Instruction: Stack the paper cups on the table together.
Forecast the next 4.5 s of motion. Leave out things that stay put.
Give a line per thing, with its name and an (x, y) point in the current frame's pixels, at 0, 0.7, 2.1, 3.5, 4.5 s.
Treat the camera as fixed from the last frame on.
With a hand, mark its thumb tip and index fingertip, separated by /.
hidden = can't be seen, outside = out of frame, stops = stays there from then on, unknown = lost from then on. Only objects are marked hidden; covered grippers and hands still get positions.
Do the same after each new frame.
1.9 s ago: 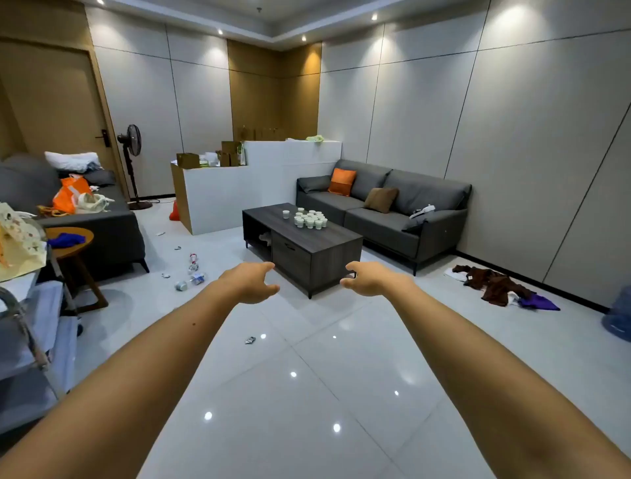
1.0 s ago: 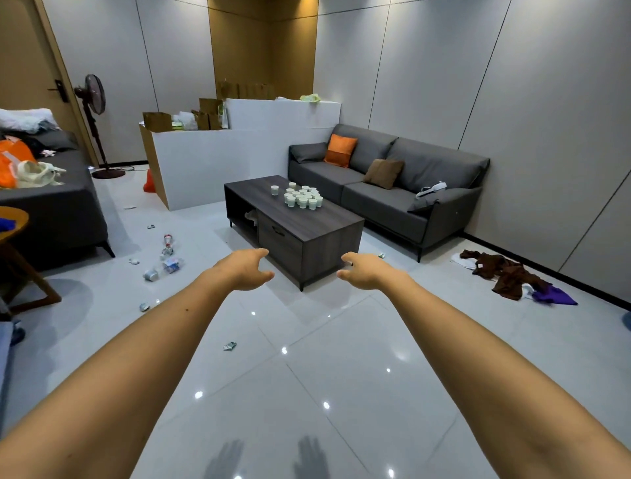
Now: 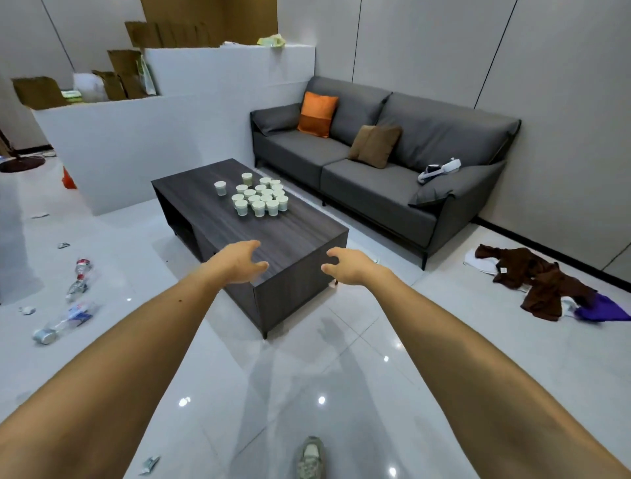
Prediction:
left hand: (267, 263)/(258, 240) (350, 160)/(341, 157) (295, 154)/(287, 160) (291, 199)/(278, 199) (292, 192)/(281, 192)
right hand: (322, 264)/(328, 249) (372, 163)/(373, 161) (294, 141)/(288, 146) (286, 195)/(279, 193) (288, 191)/(285, 194)

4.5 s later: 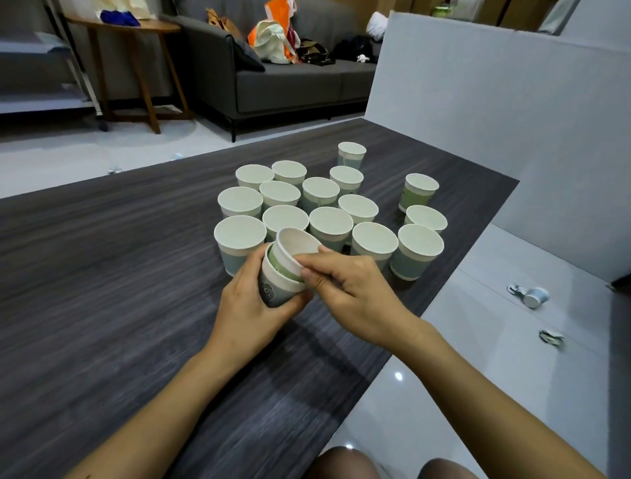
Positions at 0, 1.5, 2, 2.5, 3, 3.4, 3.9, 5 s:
blue paper cup: (280, 286) (276, 281) (261, 286) (236, 291) (232, 290) (221, 291) (166, 284) (223, 304)
blue paper cup: (330, 229) (297, 238) (272, 260) (247, 264) hidden hidden hidden hidden
blue paper cup: (284, 220) (284, 220) (284, 220) (283, 232) (246, 239) (234, 254) (171, 246) hidden
blue paper cup: (240, 244) (240, 244) (240, 244) (240, 244) (240, 244) (240, 244) (240, 244) (235, 266)
left hand: (313, 293)/(290, 240) (306, 283)/(273, 240) (294, 285)/(257, 239) (267, 292)/(236, 246) (268, 284)/(231, 247) (253, 288)/(218, 241) (208, 270)/(148, 229) (253, 302)/(222, 243)
right hand: (301, 268)/(280, 260) (306, 229)/(306, 243) (291, 225)/(275, 229) (287, 225)/(287, 222) (261, 243)/(257, 235) (234, 278)/(225, 268) (236, 256)/(236, 237) (243, 277)/(229, 269)

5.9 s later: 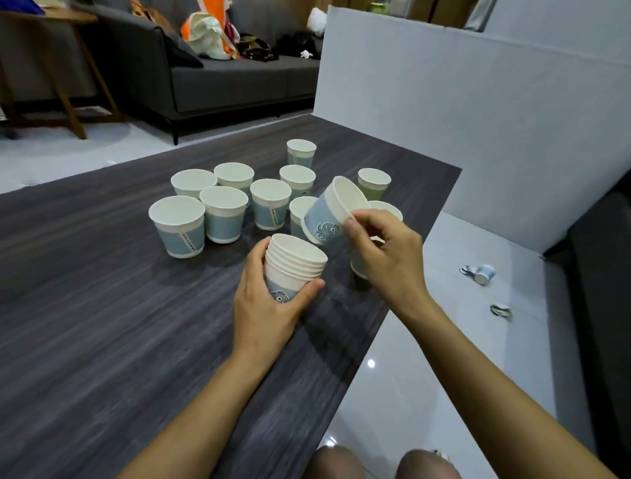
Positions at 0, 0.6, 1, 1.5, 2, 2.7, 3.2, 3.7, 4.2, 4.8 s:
blue paper cup: (284, 289) (285, 284) (317, 285) (339, 288) (328, 287) (276, 268) (272, 264) (261, 267) (189, 255) (117, 237)
blue paper cup: (333, 210) (299, 241) (335, 242) (354, 247) hidden hidden hidden hidden hidden hidden
blue paper cup: (365, 259) (365, 259) (376, 250) (393, 207) (343, 241) (281, 226) (277, 224) hidden hidden hidden
blue paper cup: (303, 215) (303, 215) (303, 215) (303, 215) (303, 215) (314, 218) (314, 186) (277, 201) (199, 208) (125, 192)
left hand: (325, 283)/(277, 236) (326, 272)/(280, 226) (355, 277)/(311, 225) (370, 281)/(332, 232) (361, 277)/(316, 228) (308, 259)/(258, 206) (301, 255)/(254, 204) (291, 259)/(247, 209) (238, 242)/(183, 194) (153, 223)/(80, 168)
right hand: (349, 218)/(343, 216) (318, 241)/(303, 239) (371, 256)/(370, 234) (419, 212)/(406, 216) (349, 254)/(325, 243) (313, 239)/(305, 218) (332, 187)/(326, 184) (298, 196)/(289, 196) (221, 207)/(208, 202) (175, 231)/(174, 227)

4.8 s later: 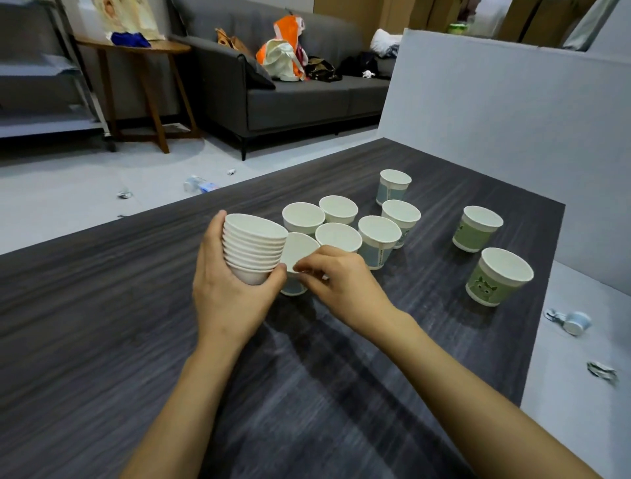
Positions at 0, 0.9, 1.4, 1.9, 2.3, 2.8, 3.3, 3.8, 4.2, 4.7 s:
blue paper cup: (296, 263) (326, 246) (305, 250) (306, 253) hidden hidden hidden hidden hidden hidden
blue paper cup: (338, 240) (338, 240) (343, 247) (343, 224) (326, 249) (331, 256) (328, 255) hidden hidden hidden
blue paper cup: (378, 241) (378, 241) (378, 241) (378, 241) (378, 241) (377, 241) (357, 228) (350, 247) (478, 285) (490, 260)
green paper cup: (498, 277) (498, 277) (498, 277) (498, 277) (498, 277) (498, 277) (498, 277) (498, 277) (498, 277) (520, 251)
left hand: (282, 266)/(225, 209) (358, 285)/(307, 233) (340, 279)/(286, 219) (337, 281)/(288, 225) (362, 291)/(316, 229) (358, 294)/(312, 233) (364, 292)/(309, 230) (385, 300)/(333, 234) (526, 342)/(469, 267) (537, 298)/(479, 247)
right hand: (298, 272)/(293, 267) (348, 240)/(338, 225) (348, 240)/(346, 212) (367, 224)/(361, 221) (335, 268)/(328, 252) (381, 245)/(383, 218) (376, 223)/(368, 224) (362, 259)/(350, 257) (509, 278)/(493, 274) (528, 258)/(523, 275)

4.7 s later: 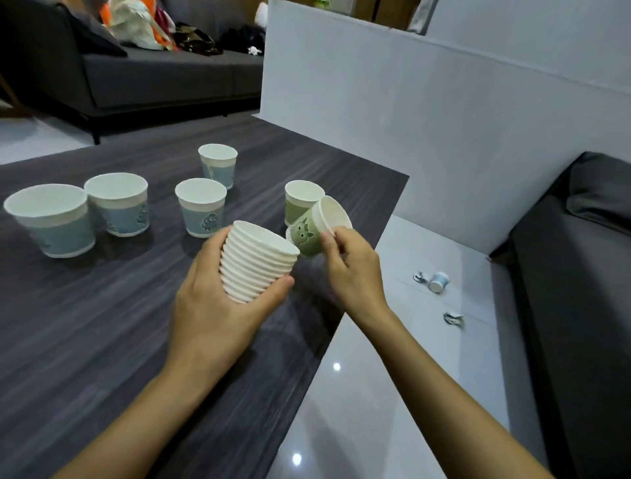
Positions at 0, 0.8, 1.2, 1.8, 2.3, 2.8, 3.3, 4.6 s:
green paper cup: (318, 226) (265, 211) (289, 190) hidden hidden hidden hidden hidden
green paper cup: (302, 201) (302, 201) (301, 197) (264, 154) (202, 171) (132, 176) hidden hidden
blue paper cup: (202, 207) (202, 207) (202, 207) (202, 207) (202, 207) (197, 184) (104, 137) (58, 158)
blue paper cup: (119, 204) (119, 204) (119, 204) (119, 204) (119, 204) (119, 204) hidden (70, 107)
left hand: (295, 282)/(246, 227) (288, 248)/(251, 201) (304, 220)/(269, 183) (275, 196)/(238, 164) (213, 203)/(178, 155) (133, 204)/(101, 164) (123, 196)/(83, 151) (97, 198)/(26, 143)
right hand: (324, 233)/(324, 252) (288, 199)/(261, 202) (304, 203)/(302, 186) (284, 133)/(285, 161) (240, 143)/(215, 140) (199, 183)/(197, 180) (128, 129)/(114, 131) (107, 109)/(96, 100)

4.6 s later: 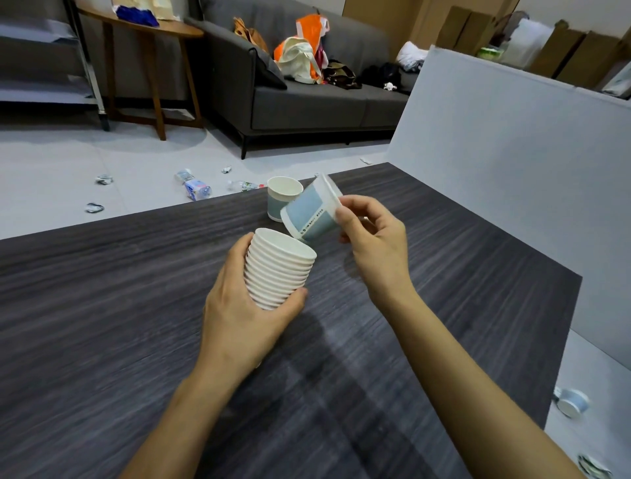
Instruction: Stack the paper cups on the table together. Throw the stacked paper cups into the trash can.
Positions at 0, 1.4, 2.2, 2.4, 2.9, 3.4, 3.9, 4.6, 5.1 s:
blue paper cup: hidden hidden (251, 301) (269, 313) (312, 345) (299, 334) (300, 343) outside hidden
blue paper cup: (313, 208) (257, 197) (284, 205) hidden hidden hidden hidden hidden hidden
blue paper cup: (283, 198) (283, 191) (289, 163) (320, 194) (346, 234) (336, 229) (345, 234) hidden hidden
blue paper cup: (380, 234) (380, 234) (380, 234) (380, 234) (380, 234) (377, 235) (368, 201) (611, 411) outside
left hand: (307, 294)/(266, 231) (277, 238)/(233, 184) (298, 246)/(261, 192) (328, 256)/(290, 195) (361, 281)/(325, 225) (347, 276)/(314, 218) (352, 284)/(320, 222) outside/(559, 373) unknown
right hand: (335, 207)/(333, 202) (279, 211)/(283, 182) (322, 160)/(317, 181) (344, 186)/(345, 210) (375, 256)/(387, 213) (366, 255)/(378, 218) (398, 195)/(385, 207) outside/(594, 396) outside

